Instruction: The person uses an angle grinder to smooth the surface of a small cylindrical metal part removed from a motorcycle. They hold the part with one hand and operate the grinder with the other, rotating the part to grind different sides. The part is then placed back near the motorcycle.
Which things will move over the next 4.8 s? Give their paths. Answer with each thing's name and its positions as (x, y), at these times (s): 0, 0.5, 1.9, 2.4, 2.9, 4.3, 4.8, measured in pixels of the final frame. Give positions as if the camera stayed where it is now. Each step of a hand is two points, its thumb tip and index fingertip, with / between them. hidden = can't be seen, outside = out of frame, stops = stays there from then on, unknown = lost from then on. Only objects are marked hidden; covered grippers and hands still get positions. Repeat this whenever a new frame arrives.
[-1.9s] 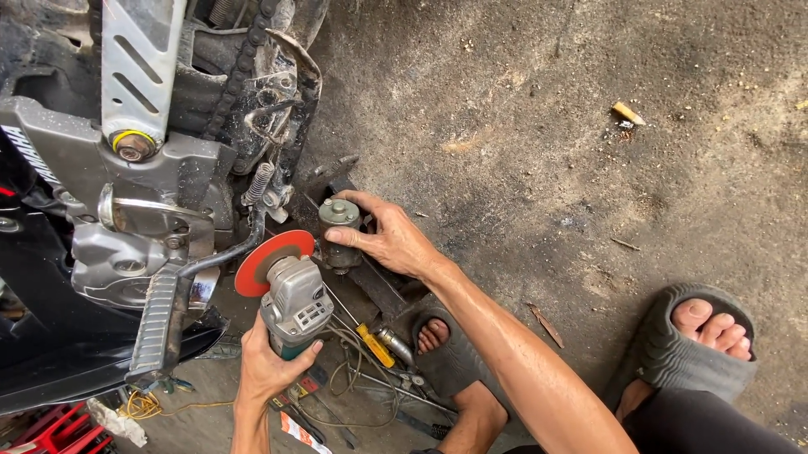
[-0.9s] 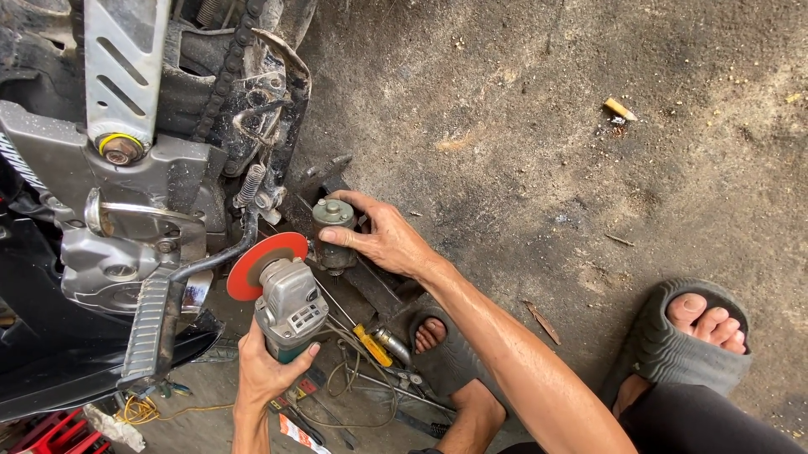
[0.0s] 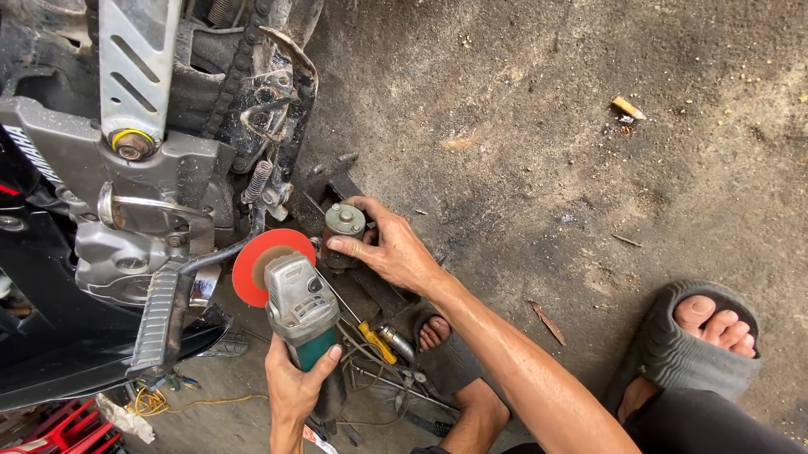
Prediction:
angle grinder with a teal body and red and yellow disc: (299, 309) (300, 306) (290, 300) (287, 294) stops
left hand: (336, 348)/(304, 318) (336, 347)/(303, 317) (320, 343)/(287, 303) (313, 336)/(285, 296) stops
right hand: (333, 241)/(341, 210) (333, 244)/(341, 212) (336, 218)/(340, 196) (336, 222)/(340, 196) stops

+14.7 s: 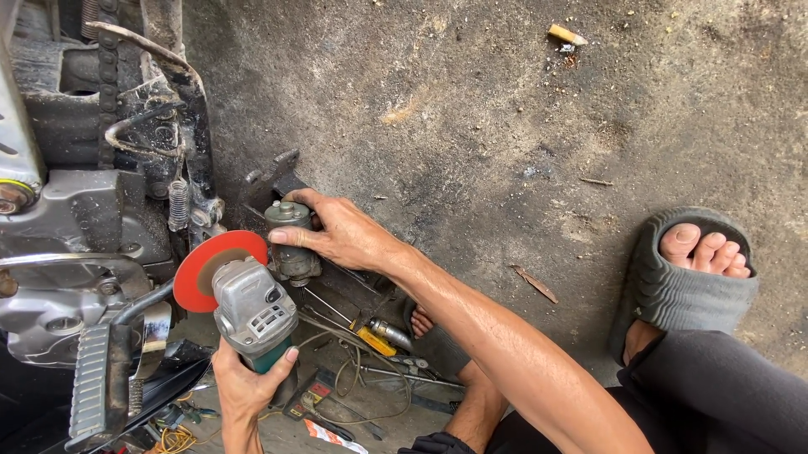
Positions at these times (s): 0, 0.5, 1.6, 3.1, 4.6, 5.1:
angle grinder with a teal body and red and yellow disc: (252, 313) (251, 315) (252, 315) (250, 313) (322, 415) (324, 407)
left hand: (292, 349)/(257, 324) (291, 349)/(256, 322) (293, 350)/(258, 321) (292, 348)/(258, 318) (354, 429)/(339, 410) (354, 430)/(337, 400)
right hand: (276, 236)/(282, 205) (276, 236)/(282, 204) (276, 236)/(281, 206) (278, 238)/(284, 204) (267, 243)/(310, 197) (269, 219)/(299, 214)

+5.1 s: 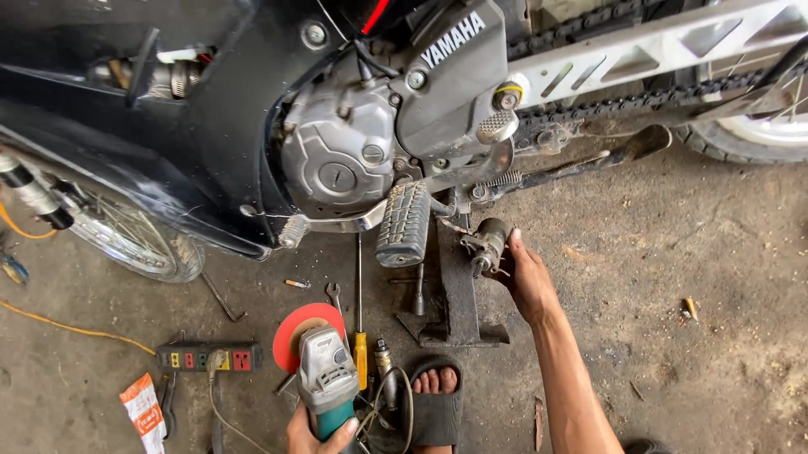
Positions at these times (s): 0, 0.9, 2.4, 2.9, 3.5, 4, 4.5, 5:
angle grinder with a teal body and red and yellow disc: (324, 376) (287, 407) outside hidden hidden hidden hidden hidden
cylindrical metal starter motor: (489, 246) (480, 242) (480, 242) (480, 242) (480, 242) (483, 234) (484, 256) (440, 274)
left hand: (351, 419)/(329, 380) (329, 420)/(309, 390) outside (233, 423)/outside (285, 390)/(262, 377) (395, 346)/(391, 326) (386, 327)/(388, 312) (420, 312)/(417, 273)
right hand: (518, 229)/(491, 237) (326, 395)/(363, 348) unknown

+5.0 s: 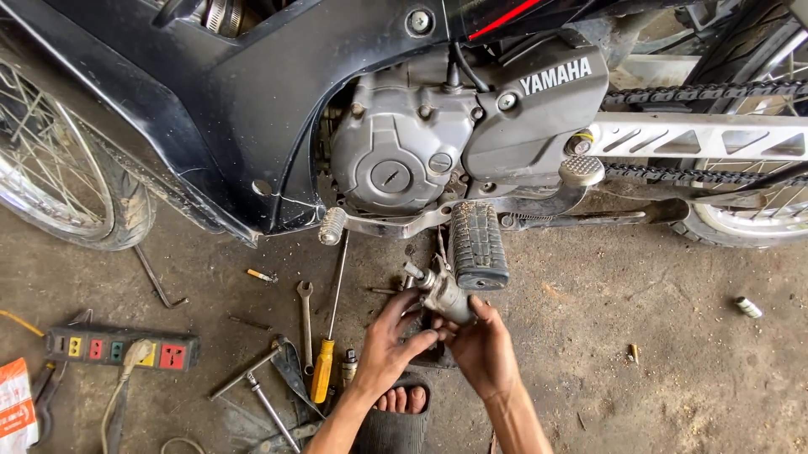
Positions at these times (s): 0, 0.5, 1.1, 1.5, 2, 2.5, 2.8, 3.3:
cylindrical metal starter motor: (449, 299) (453, 303) (468, 307) (466, 300) (469, 300) (483, 290) stops
long steel socket: (402, 303) (402, 303) (402, 303) (402, 303) (402, 303) (398, 297) (313, 323) (319, 357)
left hand: (433, 337)/(423, 294) (450, 329)/(438, 281) (467, 327)/(455, 295) (358, 319)/(353, 307) (386, 308)/(379, 296) (398, 316)/(391, 318) (312, 335)/(320, 340) (330, 357)/(323, 346)
right hand: (473, 301)/(450, 298) (477, 318)/(476, 299) (476, 301)/(489, 288) (455, 287)/(468, 289) (459, 282)/(474, 281) (477, 287)/(485, 278) (488, 286)/(484, 282) (515, 316)/(551, 286)

